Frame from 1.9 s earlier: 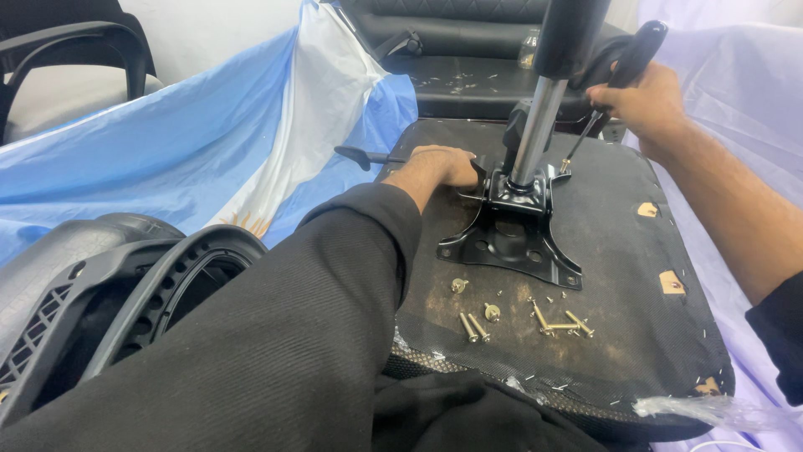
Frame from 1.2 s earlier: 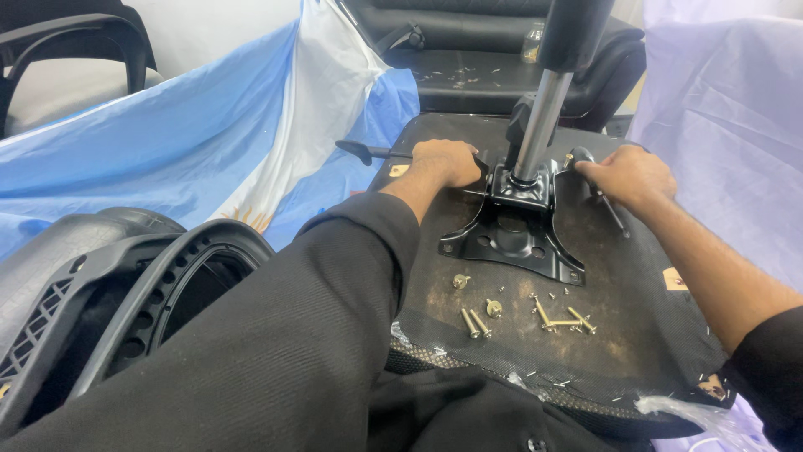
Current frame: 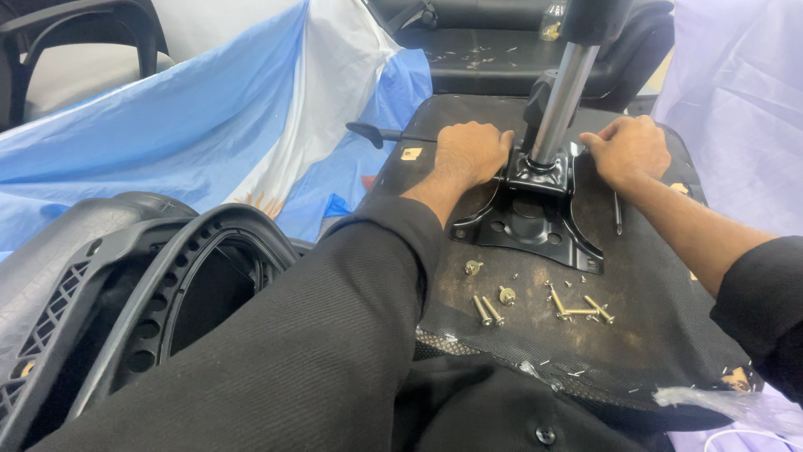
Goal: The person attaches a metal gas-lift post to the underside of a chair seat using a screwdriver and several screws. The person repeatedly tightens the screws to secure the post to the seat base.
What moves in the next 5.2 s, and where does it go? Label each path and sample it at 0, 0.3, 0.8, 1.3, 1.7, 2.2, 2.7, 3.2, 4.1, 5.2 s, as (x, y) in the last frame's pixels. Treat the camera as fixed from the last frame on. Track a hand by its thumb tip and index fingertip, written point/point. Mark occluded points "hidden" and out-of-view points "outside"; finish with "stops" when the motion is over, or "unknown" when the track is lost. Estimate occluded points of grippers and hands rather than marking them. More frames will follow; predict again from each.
black-handled screwdriver: (617, 195) (612, 177) stops

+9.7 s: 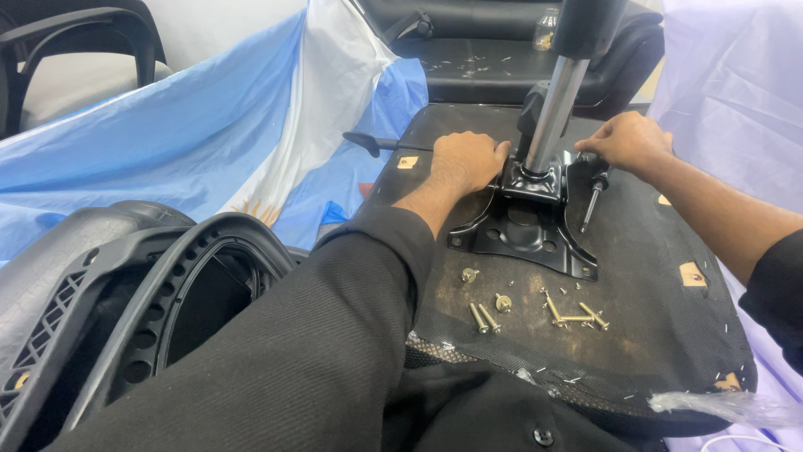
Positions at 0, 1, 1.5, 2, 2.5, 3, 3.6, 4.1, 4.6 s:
brass screw: (580, 153) (579, 152) (578, 153) (579, 154) (588, 138) (582, 167) (562, 242) (566, 249) (530, 266)
left hand: (506, 142)/(484, 167) (507, 141)/(485, 163) (507, 141)/(485, 162) (506, 141)/(485, 164) (506, 142)/(484, 164) (501, 146)/(486, 161) (540, 225)/(542, 209) (555, 267)/(551, 257) (536, 278)/(532, 267)
right hand: (577, 150)/(591, 153) (578, 150)/(591, 151) (579, 152)/(592, 145) (582, 150)/(592, 146) (596, 135)/(597, 129) (597, 172)/(598, 166) (573, 249)/(571, 238) (570, 256)/(562, 247) (640, 191)/(634, 191)

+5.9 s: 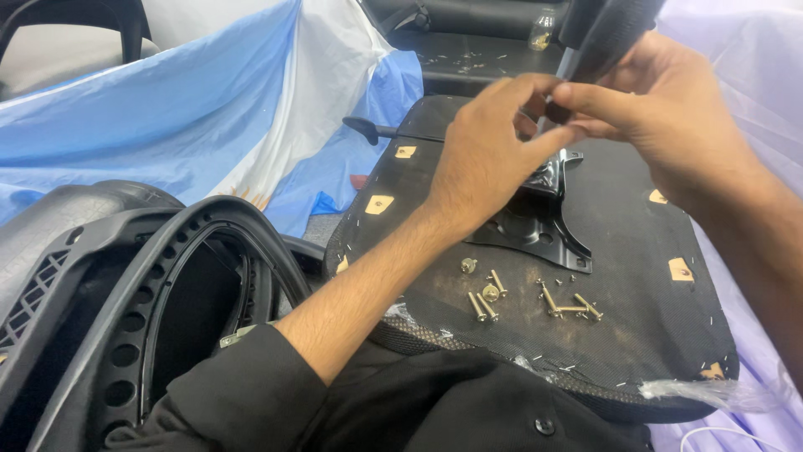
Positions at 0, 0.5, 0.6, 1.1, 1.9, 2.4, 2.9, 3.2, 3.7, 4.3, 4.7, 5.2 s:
black-handled screwdriver: (561, 100) (485, 51) (489, 53) (473, 69) (477, 69) (472, 71) (472, 76) (478, 74) (491, 71) stops
left hand: (580, 133)/(560, 93) (501, 53)/(485, 42) (503, 56)/(488, 48) (486, 76)/(476, 78) (490, 81)/(478, 74) (484, 80)/(475, 71) (488, 84)/(474, 84) (488, 82)/(482, 67) (497, 84)/(483, 75) (497, 75)/(497, 66) (500, 79)/(479, 69) (493, 79)/(493, 71)
right hand: (572, 94)/(575, 69) (625, 118)/(619, 130) (610, 144)/(606, 153) (563, 180)/(575, 160) (555, 185)/(564, 172) stops

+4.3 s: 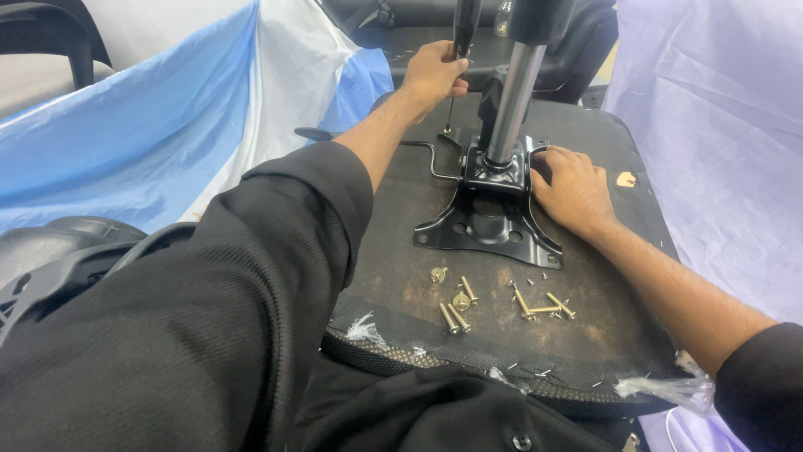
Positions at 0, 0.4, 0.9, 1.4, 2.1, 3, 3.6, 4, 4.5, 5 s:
black-handled screwdriver: (460, 54) (453, 53) (457, 55) (457, 54) (452, 54) (462, 55) (477, 65) (469, 69) (460, 76) (456, 81)
left hand: (465, 60)/(465, 51) (468, 64)/(446, 56) (461, 66)/(460, 57) (470, 67)/(459, 55) (468, 73)/(445, 68) (466, 66)/(462, 57) (473, 107)/(467, 96) (453, 146)/(449, 139) (449, 143)/(444, 136) (446, 145)/(439, 136)
right hand: (531, 172)/(539, 158) (529, 173)/(538, 156) (529, 173)/(538, 157) (530, 172)/(538, 157) (529, 173)/(538, 158) (547, 58)/(546, 55) (466, 64)/(483, 66) (462, 74)/(466, 62) (455, 83)/(462, 73) (448, 87)/(457, 72)

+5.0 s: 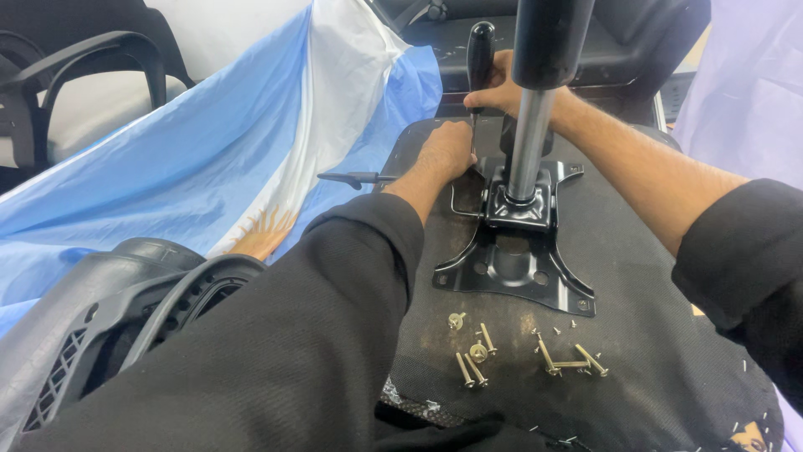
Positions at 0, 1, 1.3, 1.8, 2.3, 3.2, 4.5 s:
left hand: (472, 160)/(465, 149) (477, 161)/(465, 151) (485, 131)/(484, 123) (486, 130)/(476, 129) (483, 128)/(484, 124) (485, 131)/(472, 132) (483, 127)/(470, 125)

